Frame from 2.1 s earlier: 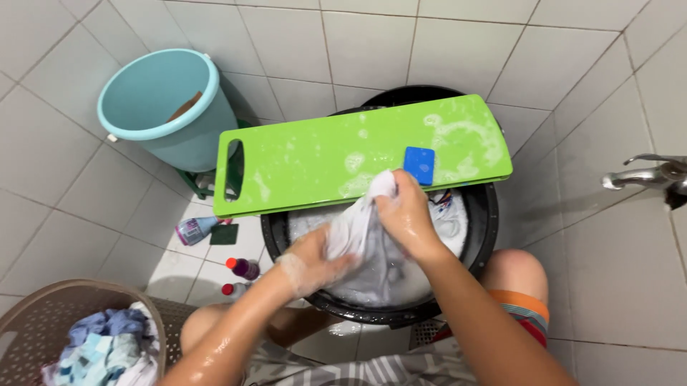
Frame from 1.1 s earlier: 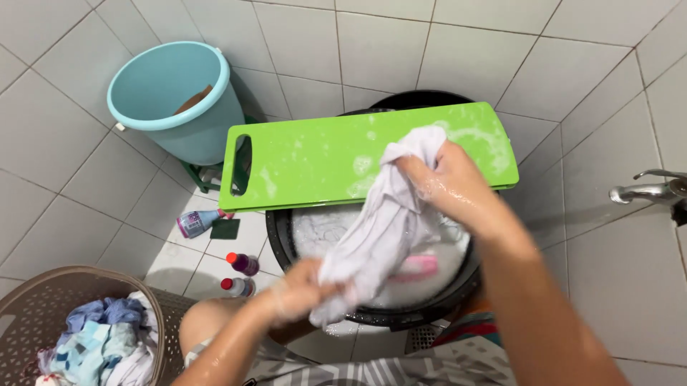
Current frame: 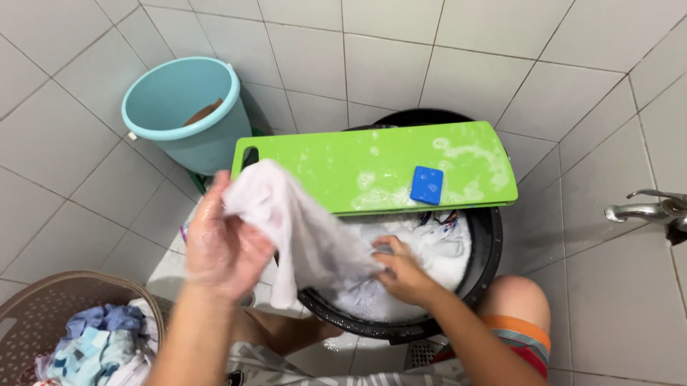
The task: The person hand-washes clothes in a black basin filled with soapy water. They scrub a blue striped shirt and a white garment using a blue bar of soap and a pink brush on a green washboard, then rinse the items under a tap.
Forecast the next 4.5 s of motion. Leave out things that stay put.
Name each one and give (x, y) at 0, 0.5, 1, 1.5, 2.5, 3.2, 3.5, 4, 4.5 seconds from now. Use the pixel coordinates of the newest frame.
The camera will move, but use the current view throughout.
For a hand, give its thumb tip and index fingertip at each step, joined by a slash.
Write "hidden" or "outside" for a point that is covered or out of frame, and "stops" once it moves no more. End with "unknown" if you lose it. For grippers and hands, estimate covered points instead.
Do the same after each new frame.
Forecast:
white garment: (301, 234) (362, 268) (372, 274) stops
chrome tap handle: (655, 194) (655, 194) (683, 211) outside (683, 209) stops
left hand: (231, 188)/(273, 185) (330, 226)/(338, 226) (338, 255)/(335, 257) (338, 252)/(339, 254) (335, 254)/(338, 253) (335, 257)/(337, 256) (334, 258)/(337, 258) stops
right hand: (374, 275)/(365, 258) (390, 241)/(392, 210) (622, 200)/(623, 221) (671, 217)/outside (636, 216)/(590, 200) (624, 209)/(570, 187) (623, 211)/(573, 188) (618, 204)/(583, 182) (611, 208)/(566, 192)

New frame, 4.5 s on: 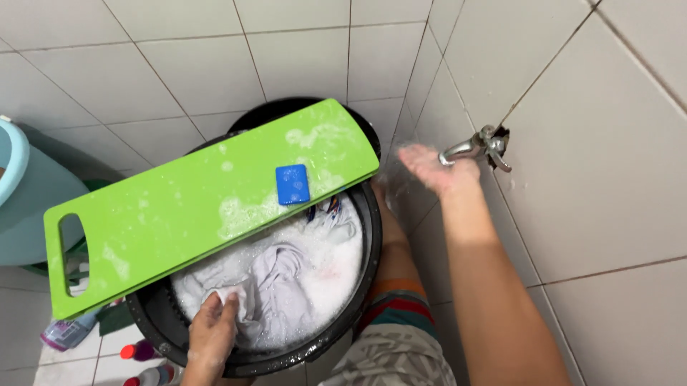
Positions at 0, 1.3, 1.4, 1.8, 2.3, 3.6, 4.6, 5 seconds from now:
white garment: (275, 292) (134, 323) (200, 312) (267, 280) (293, 321) (223, 276) (157, 244) (198, 273)
left hand: (233, 300)/(237, 298) outside (143, 282)/(184, 267) (235, 318)/(230, 272) (263, 313)/(266, 304) (170, 275)/(163, 244) (251, 271)/(223, 251) (129, 211)/(166, 234)
right hand: (452, 149)/(417, 146) (223, 307)/(205, 286) (206, 302)/(192, 279) (300, 293)/(296, 248) (305, 316)/(294, 291) (258, 174)/(259, 176) (84, 192)/(41, 165) (225, 290)/(228, 255)

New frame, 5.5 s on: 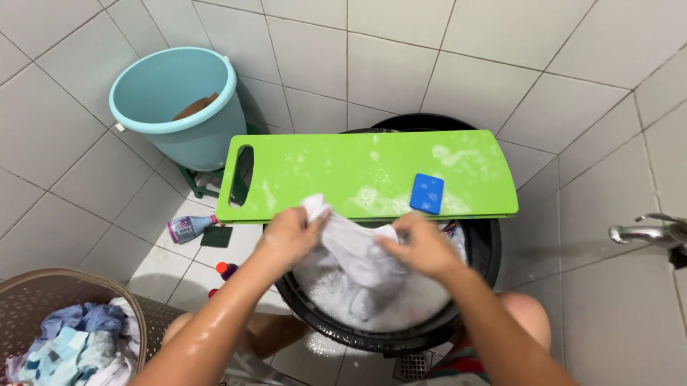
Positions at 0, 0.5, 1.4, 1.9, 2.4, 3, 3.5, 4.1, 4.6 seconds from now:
white garment: (360, 252) (335, 264) (338, 262) (339, 279) (321, 245) (366, 272) (372, 274) (362, 273) (361, 255)
blue bar of soap: (426, 193) (411, 197) (355, 253) (389, 216) (421, 181) (413, 182) stops
left hand: (326, 218)/(306, 236) (365, 305)/(362, 296) (347, 247)/(347, 240) (325, 247)/(345, 256) (283, 190)/(331, 197) (354, 249)/(361, 238) (368, 235)/(376, 254) (355, 244)/(357, 252) (345, 222)/(369, 225)
right hand: (377, 241)/(391, 231) (405, 214)/(411, 190) (353, 278)/(359, 252) (349, 292)/(355, 267) (386, 214)/(392, 185) (376, 239)/(378, 217) (365, 213)/(375, 211) (350, 225)/(367, 203) (340, 220)/(353, 224)

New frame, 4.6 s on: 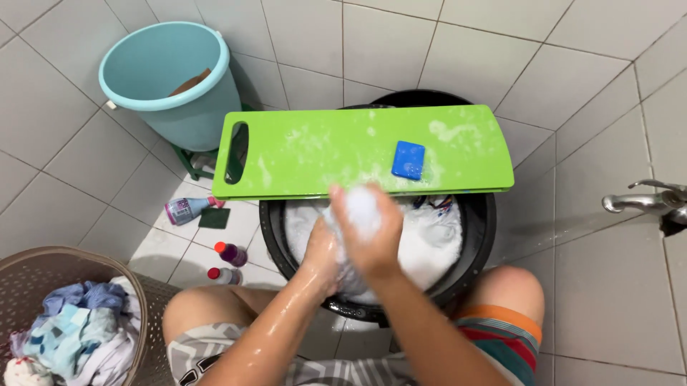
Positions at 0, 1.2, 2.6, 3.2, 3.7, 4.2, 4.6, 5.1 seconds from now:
white garment: (354, 231) (377, 241) (362, 224) (414, 185) (381, 183) (393, 191) (360, 227) (327, 235)
left hand: (339, 198)/(363, 202) (361, 230)/(367, 229) (333, 180)/(344, 183) (354, 236)/(354, 231) (343, 102)/(340, 101) (389, 133)/(368, 165) (315, 153)/(336, 167) (343, 184)/(356, 183)
right hand: (333, 195)/(347, 199) (400, 212)/(411, 189) (372, 198)/(390, 169) (519, 5)/(488, 9) outside (505, 8)/(458, 56) (402, 210)/(407, 172) (392, 227)/(395, 178)

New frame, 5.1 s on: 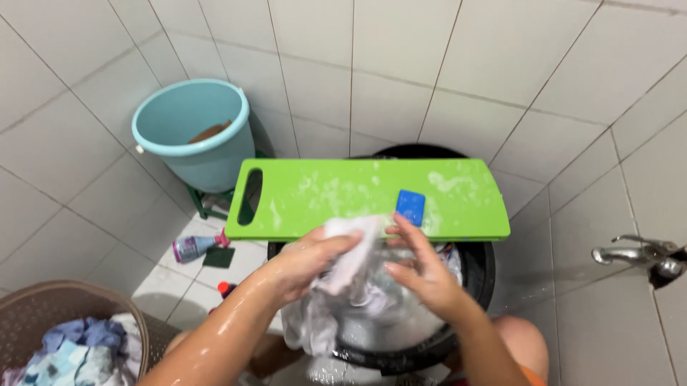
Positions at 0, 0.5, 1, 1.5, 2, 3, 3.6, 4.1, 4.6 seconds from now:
white garment: (335, 279) (360, 284) (338, 245) (355, 292) (366, 266) hidden (373, 276) (380, 240) (381, 284)
left hand: (351, 232)/(362, 231) (362, 246)/(373, 251) (324, 209)/(343, 198) (347, 248)/(348, 255) (332, 221)/(349, 233) (355, 318)/(353, 310) (309, 262)/(307, 234) (286, 216)/(288, 211) (373, 302)/(359, 259)
right hand: (395, 273)/(398, 227) (365, 236)/(369, 250) (360, 276)/(354, 266) (369, 236)/(373, 239) (411, 257)/(396, 251) (386, 343)/(381, 312) (442, 284)/(436, 244) (479, 241)/(488, 218) (390, 268)/(390, 266)

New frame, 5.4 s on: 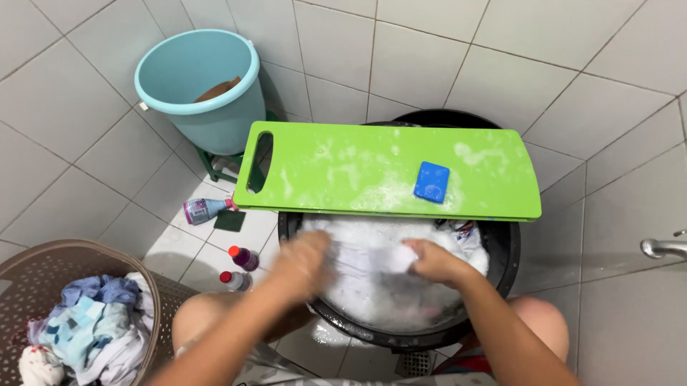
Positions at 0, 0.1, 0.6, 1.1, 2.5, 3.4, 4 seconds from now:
white garment: (365, 263) (376, 242) (423, 235) (392, 244) (48, 299) (45, 321) (45, 321)
left hand: (340, 271)/(326, 238) (373, 288)/(350, 225) (421, 240)/(406, 207) (359, 216)/(383, 215) (84, 315)/(9, 300) (344, 271)/(343, 264) (343, 268)/(339, 268)
right hand: (404, 272)/(392, 248) (402, 260)/(386, 231) (463, 230)/(431, 208) (396, 228)/(397, 219) (330, 249)/(328, 240) (351, 302)/(350, 281) (405, 330)/(403, 298)

